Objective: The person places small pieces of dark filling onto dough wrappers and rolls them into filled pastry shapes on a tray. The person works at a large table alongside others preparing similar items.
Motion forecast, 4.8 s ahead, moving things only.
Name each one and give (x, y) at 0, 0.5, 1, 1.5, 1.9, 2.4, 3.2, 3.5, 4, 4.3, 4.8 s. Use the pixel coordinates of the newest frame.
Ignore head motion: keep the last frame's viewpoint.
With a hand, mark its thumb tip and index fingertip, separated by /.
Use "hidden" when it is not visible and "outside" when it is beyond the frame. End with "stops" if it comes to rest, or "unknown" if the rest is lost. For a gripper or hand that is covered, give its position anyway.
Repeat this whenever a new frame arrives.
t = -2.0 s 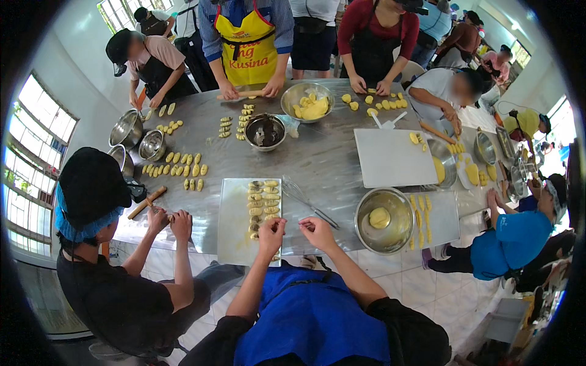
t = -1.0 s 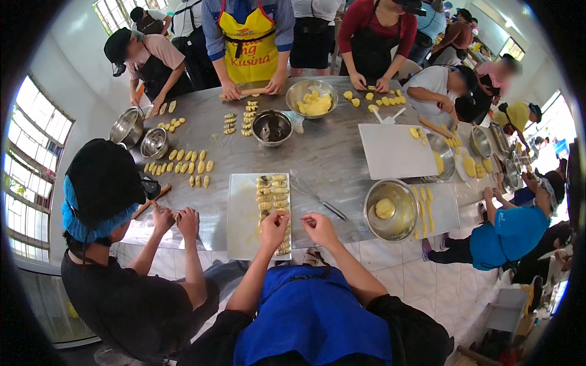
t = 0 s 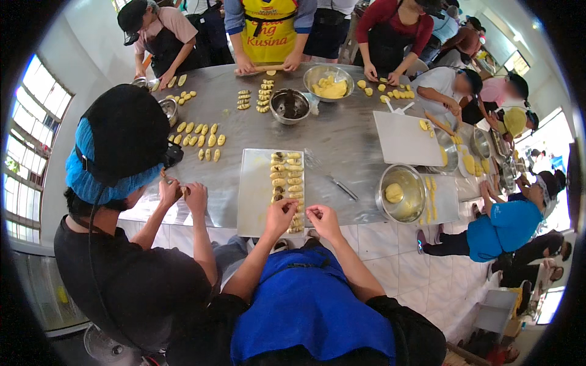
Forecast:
left hand: (296, 204)/(296, 202) (292, 206)/(291, 205) (321, 199)/(320, 204) (336, 202)/(334, 205) (327, 200)/(327, 202) (311, 197)/(311, 198) (332, 202)/(331, 204) (327, 199)/(325, 210) (309, 203)/(310, 218) (328, 203)/(327, 205) (334, 204)/(331, 208)
right hand: (307, 211)/(307, 210) (303, 206)/(302, 205) (335, 197)/(334, 198) (348, 201)/(346, 200) (346, 198)/(344, 198) (336, 197)/(336, 199) (358, 216)/(355, 215) (353, 212)/(351, 215) (334, 206)/(332, 208) (345, 210)/(343, 212) (352, 214)/(349, 220)

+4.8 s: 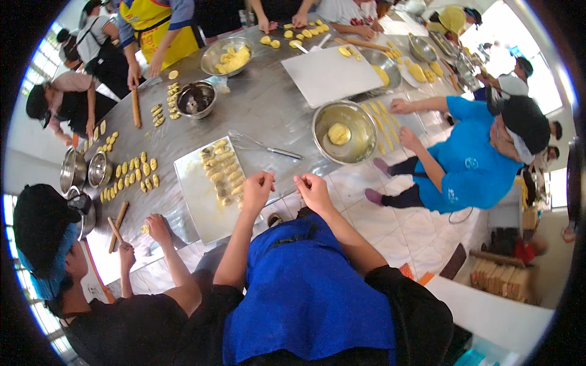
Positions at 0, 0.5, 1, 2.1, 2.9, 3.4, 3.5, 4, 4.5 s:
left hand: (273, 176)/(273, 180) (264, 184)/(267, 189) (264, 162)/(264, 161) (242, 195)/(245, 191) (242, 198)/(248, 200) (249, 196)/(256, 203) (247, 193)/(252, 202) (240, 191)/(247, 195) (245, 186)/(251, 189)
right hand: (295, 178)/(297, 185) (262, 163)/(264, 166) (284, 172)/(283, 170) (264, 173)/(263, 170) (280, 191)/(278, 197) (286, 187)/(287, 192) (280, 184)/(280, 192) (256, 186)/(260, 191) (264, 179)/(265, 183)

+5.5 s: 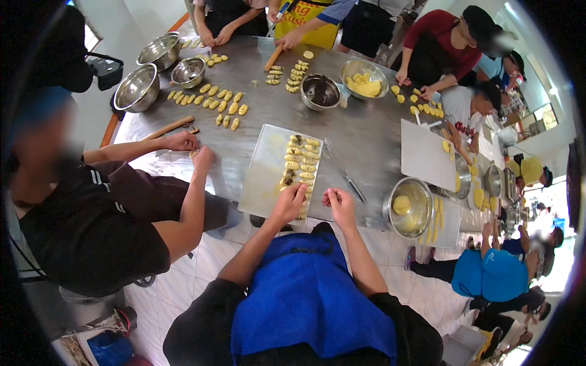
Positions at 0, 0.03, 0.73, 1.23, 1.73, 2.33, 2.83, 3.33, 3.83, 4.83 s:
left hand: (304, 185)/(302, 197) (304, 185)/(303, 197) (317, 186)/(307, 197) (320, 192)/(305, 205) (316, 189)/(302, 203) (327, 197)/(313, 206) (323, 197)/(310, 207) (321, 199)/(307, 210) (320, 201)/(306, 212) (308, 194)/(304, 206)
right hand: (329, 189)/(324, 195) (327, 190)/(323, 195) (340, 194)/(334, 199) (339, 195)/(335, 202) (337, 192)/(336, 204) (345, 198)/(346, 213) (343, 198)/(343, 212) (340, 200)/(343, 215) stops

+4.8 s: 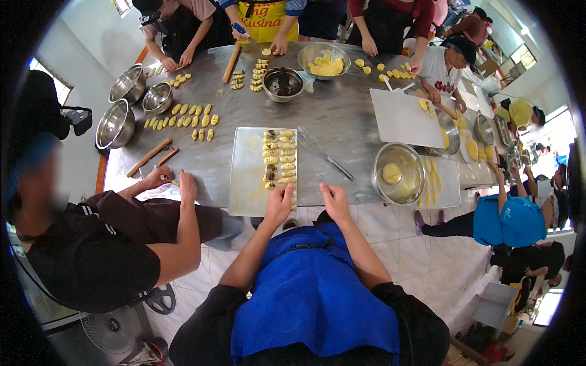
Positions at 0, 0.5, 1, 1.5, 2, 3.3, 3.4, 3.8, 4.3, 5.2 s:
left hand: (291, 183)/(290, 196) (299, 186)/(298, 193) (307, 188)/(306, 195) (324, 179)/(322, 186) (312, 185)/(310, 192) (278, 175)/(278, 180) (280, 174)/(280, 180) (293, 169)/(292, 175) (296, 172)/(295, 178) (302, 171)/(300, 178)
right hand: (321, 184)/(329, 199) (320, 188)/(322, 196) (330, 192)/(329, 196) (334, 185)/(334, 188) (330, 182)/(330, 186) (300, 178)/(300, 181) (302, 176)/(302, 180) (313, 169)/(312, 174) (317, 171)/(316, 175) (321, 173)/(320, 176)

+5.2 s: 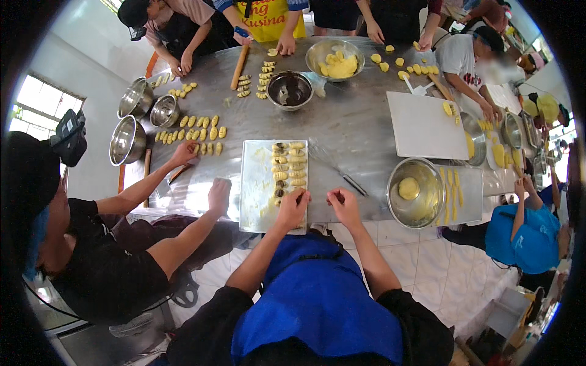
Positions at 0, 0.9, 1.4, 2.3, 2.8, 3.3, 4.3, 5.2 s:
left hand: (308, 193)/(307, 199) (299, 194)/(298, 199) (302, 194)/(302, 200) (302, 195)/(303, 200) (298, 195)/(299, 200) (307, 198)/(306, 202) (309, 202)/(308, 206) (301, 216)/(299, 221)
right hand: (328, 194)/(328, 197) (315, 191)/(315, 193) (320, 193)/(320, 196) (322, 194)/(322, 196) (318, 192)/(319, 194) (326, 196)/(326, 197) (328, 201)/(328, 202) (311, 197)/(313, 198)

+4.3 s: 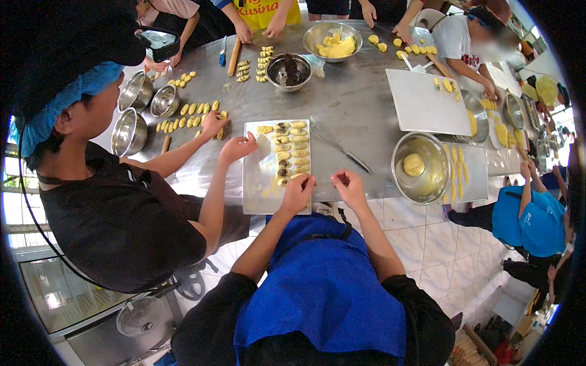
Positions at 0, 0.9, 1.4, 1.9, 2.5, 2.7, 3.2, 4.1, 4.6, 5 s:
left hand: (314, 178)/(312, 183) (305, 194)/(304, 199) (315, 190)/(315, 195) (310, 189)/(309, 194) (305, 188)/(305, 194) (306, 187)/(305, 192) (308, 189)/(306, 193) (314, 191)/(312, 196) (324, 191)/(321, 194) (324, 192)/(320, 196)
right hand: (333, 177)/(333, 179) (316, 174)/(317, 175) (325, 174)/(325, 175) (321, 173)/(323, 174) (315, 172)/(317, 173) (315, 172)/(318, 173) (319, 173)/(320, 174) (327, 173)/(328, 175) (340, 178)/(341, 180) (341, 179)/(342, 181)

